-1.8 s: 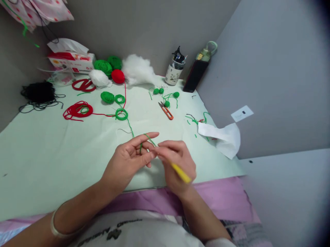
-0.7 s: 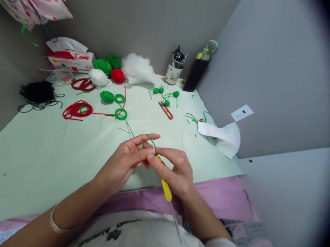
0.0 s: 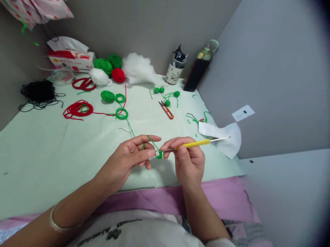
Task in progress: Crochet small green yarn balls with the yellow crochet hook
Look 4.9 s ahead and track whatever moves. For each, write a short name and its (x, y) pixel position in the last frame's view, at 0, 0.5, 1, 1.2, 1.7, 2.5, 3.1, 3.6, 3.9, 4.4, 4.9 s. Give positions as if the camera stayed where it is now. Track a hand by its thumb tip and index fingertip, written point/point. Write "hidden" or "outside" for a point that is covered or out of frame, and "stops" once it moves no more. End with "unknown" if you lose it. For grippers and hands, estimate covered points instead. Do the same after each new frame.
yellow crochet hook: (195, 144) (197, 165) (178, 181) (199, 149) (191, 153) (185, 178) (199, 154) (194, 141) (171, 187) (178, 179) (194, 153)
small green crochet piece with working yarn: (159, 154) (157, 149) (160, 148) (157, 149) (159, 148) (158, 147) (155, 145) (158, 151) (158, 149) (159, 145) (159, 148)
right hand: (178, 147)/(169, 148) (170, 156)/(164, 152) (160, 156)/(153, 151) (177, 146)/(171, 145) (169, 148)/(162, 146) (163, 155)/(155, 151) (175, 147)/(168, 144) (179, 143)/(169, 144) (160, 158)/(152, 153) (164, 154)/(156, 151) (171, 147)/(163, 146)

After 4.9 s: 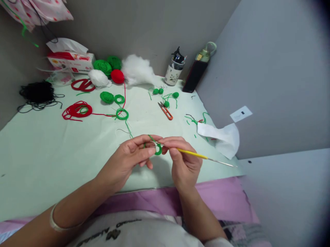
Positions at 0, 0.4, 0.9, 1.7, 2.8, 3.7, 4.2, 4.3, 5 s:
yellow crochet hook: (192, 154) (194, 145) (192, 143) (189, 153) (189, 140) (196, 152) (190, 141) (194, 147) (173, 180)
small green crochet piece with working yarn: (158, 149) (155, 150) (156, 151) (156, 148) (155, 152) (151, 146) (156, 152) (154, 151) (159, 146)
left hand: (160, 147)/(165, 140) (158, 146)/(159, 137) (157, 147)/(158, 135) (158, 147)/(161, 137) (156, 147)/(159, 138) (153, 144)/(157, 138) (157, 146)/(160, 138) (156, 145)/(159, 136) (159, 146)/(160, 133)
right hand: (170, 148)/(162, 147) (174, 146)/(166, 145) (175, 145)/(165, 145) (168, 148)/(162, 146) (176, 142)/(167, 144) (172, 147)/(165, 145) (176, 142)/(166, 144) (173, 146)/(164, 146) (159, 154)/(152, 149)

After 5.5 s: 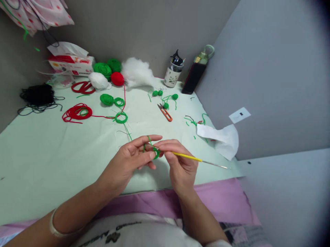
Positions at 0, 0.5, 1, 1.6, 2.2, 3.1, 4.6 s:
yellow crochet hook: (187, 156) (167, 188) (172, 181) (190, 144) (190, 147) (188, 145) (160, 185)
small green crochet piece with working yarn: (156, 154) (157, 151) (158, 149) (156, 155) (157, 153) (154, 155) (149, 147)
left hand: (158, 151)/(161, 138) (157, 147)/(160, 137) (159, 149)/(160, 135) (157, 150)/(161, 140) (158, 151)/(158, 136) (157, 151)/(161, 137) (152, 145)/(152, 131)
right hand: (167, 150)/(161, 150) (158, 159)/(149, 157) (160, 157)/(154, 152) (176, 147)/(167, 148) (171, 148)/(161, 149) (176, 143)/(169, 146) (153, 157)/(141, 154)

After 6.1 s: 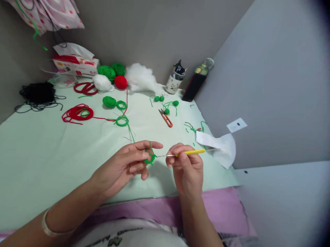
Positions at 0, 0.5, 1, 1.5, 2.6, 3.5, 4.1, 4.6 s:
yellow crochet hook: (192, 152) (190, 149) (196, 169) (182, 184) (191, 150) (195, 152) (190, 166) (197, 156)
small green crochet piece with working yarn: (151, 160) (157, 160) (156, 155) (158, 158) (157, 160) (157, 160) (161, 160) (154, 157)
left hand: (154, 153)/(162, 146) (159, 153)/(161, 145) (159, 152)/(161, 142) (160, 154)/(163, 143) (158, 155)/(159, 150) (160, 158)/(160, 145) (163, 159)/(161, 140) (157, 153)/(160, 143)
right hand: (180, 152)/(173, 154) (179, 151)/(170, 154) (171, 159)/(163, 156) (165, 162)/(158, 156) (179, 151)/(171, 156) (182, 151)/(174, 154) (166, 158)/(161, 154) (181, 152)/(174, 152)

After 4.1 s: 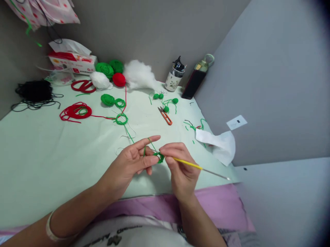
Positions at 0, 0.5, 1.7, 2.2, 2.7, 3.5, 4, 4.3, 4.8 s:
yellow crochet hook: (189, 163) (196, 153) (190, 151) (193, 153) (189, 182) (181, 180) (191, 153) (192, 165) (177, 190)
small green crochet piece with working yarn: (160, 158) (152, 155) (155, 153) (155, 155) (152, 153) (149, 152) (150, 152) (149, 151) (146, 151)
left hand: (162, 156)/(160, 137) (155, 151)/(159, 141) (156, 152)/(155, 143) (155, 152)/(155, 142) (151, 153)/(153, 147) (150, 146)/(150, 134) (151, 147)/(150, 132) (150, 148)/(149, 133) (145, 149)/(150, 140)
right hand: (165, 156)/(160, 151) (180, 149)/(173, 150) (175, 149)/(169, 151) (178, 151)/(170, 151) (164, 166)/(155, 162) (159, 163)/(150, 160) (173, 149)/(165, 150) (168, 155)/(159, 154) (153, 165)/(144, 161)

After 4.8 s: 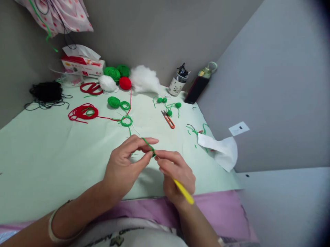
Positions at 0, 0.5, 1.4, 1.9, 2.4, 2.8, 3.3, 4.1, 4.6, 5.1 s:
yellow crochet hook: (184, 191) (175, 194) (186, 190) (190, 188) (189, 192) (168, 196) (201, 158) (195, 156) (195, 159) (192, 152)
small green crochet piece with working yarn: (154, 154) (149, 153) (154, 148) (153, 146) (157, 150) (155, 148) (152, 155) (157, 155) stops
left hand: (152, 152)/(158, 143) (152, 153)/(158, 141) (158, 148)/(152, 127) (155, 144)/(148, 124) (160, 148)/(155, 125) (160, 148)/(151, 123) (156, 152)/(155, 131) (162, 153)/(160, 131) (164, 152)/(163, 136) (163, 152)/(163, 135)
right hand: (160, 167)/(153, 163) (156, 165)/(147, 162) (160, 162)/(154, 158) (162, 160)/(153, 157) (161, 162)/(153, 158) (158, 161)/(149, 153) (179, 154)/(172, 155) (175, 152)/(167, 152) (175, 151)/(170, 150) (177, 149)/(171, 150)

